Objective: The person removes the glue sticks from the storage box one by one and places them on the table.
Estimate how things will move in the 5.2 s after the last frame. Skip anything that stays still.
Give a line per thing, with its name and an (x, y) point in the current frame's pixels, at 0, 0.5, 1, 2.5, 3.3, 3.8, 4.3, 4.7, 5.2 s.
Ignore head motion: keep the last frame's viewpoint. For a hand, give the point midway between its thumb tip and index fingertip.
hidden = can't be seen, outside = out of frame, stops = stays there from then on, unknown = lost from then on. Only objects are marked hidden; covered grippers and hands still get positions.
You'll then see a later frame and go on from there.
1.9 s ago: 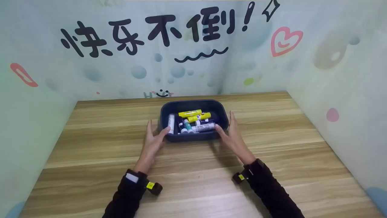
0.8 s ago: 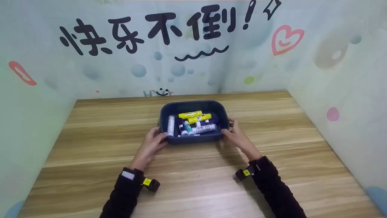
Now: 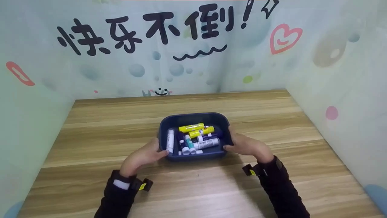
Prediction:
white glue stick: (206, 144) (207, 151) (207, 151) (206, 151) (236, 129) (253, 134) (252, 145) stops
teal and white glue stick: (190, 153) (191, 160) stops
left hand: (166, 139) (163, 146) (163, 149) (161, 131) stops
right hand: (225, 131) (226, 138) (220, 133) (216, 147) (238, 122) (255, 121) (250, 127) (244, 128) (244, 125)

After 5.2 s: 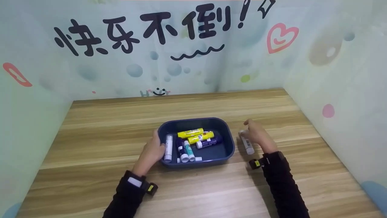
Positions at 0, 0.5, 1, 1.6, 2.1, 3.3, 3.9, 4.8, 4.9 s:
white glue stick: (247, 142) (236, 144) stops
dark purple glue stick: (209, 143) (209, 143) (209, 143) (205, 147) (209, 141) (243, 121) (246, 138) (243, 140) (242, 141)
right hand: (242, 124) (225, 120) (204, 140) (211, 142) (209, 135) (244, 110) (243, 125) (242, 123) (242, 121)

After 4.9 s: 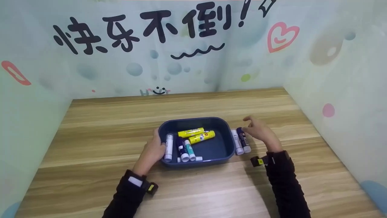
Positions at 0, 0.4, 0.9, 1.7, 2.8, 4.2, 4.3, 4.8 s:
yellow glue stick: (202, 137) (202, 137) (202, 142) (199, 142) (239, 123) (248, 140) (248, 140) (252, 140)
right hand: (242, 121) (228, 116) (204, 137) (203, 138) (234, 108) (244, 127) (245, 125) (222, 121)

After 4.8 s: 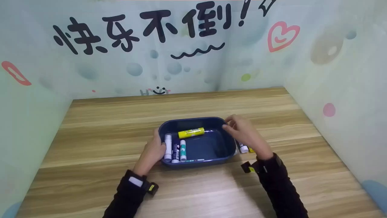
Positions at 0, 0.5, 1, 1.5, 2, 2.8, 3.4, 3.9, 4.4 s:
teal and white glue stick: (192, 160) (192, 160) (193, 159) (194, 156) (212, 136) (261, 129) (254, 139) (251, 139) hidden
right hand: (223, 121) (187, 160) (189, 161) (189, 155) (207, 135) (259, 126) (254, 131) (247, 123) (225, 124)

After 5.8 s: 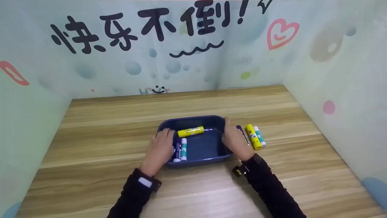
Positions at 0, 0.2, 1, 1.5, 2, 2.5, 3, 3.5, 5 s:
white glue stick: hidden hidden (179, 149) (180, 143) (173, 136) (148, 128) (131, 143) (126, 150) (126, 150)
left hand: (172, 135) (172, 138) (174, 142) (175, 139) (171, 130) (145, 118) (134, 132) (129, 143) (182, 126)

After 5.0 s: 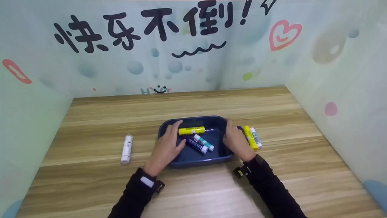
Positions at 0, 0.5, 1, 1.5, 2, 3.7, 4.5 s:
dark purple glue stick: (195, 145) (192, 151) (191, 152) (192, 149) (192, 145) hidden (123, 148)
left hand: (183, 127) (187, 138) (182, 144) (185, 145) (188, 140) unknown

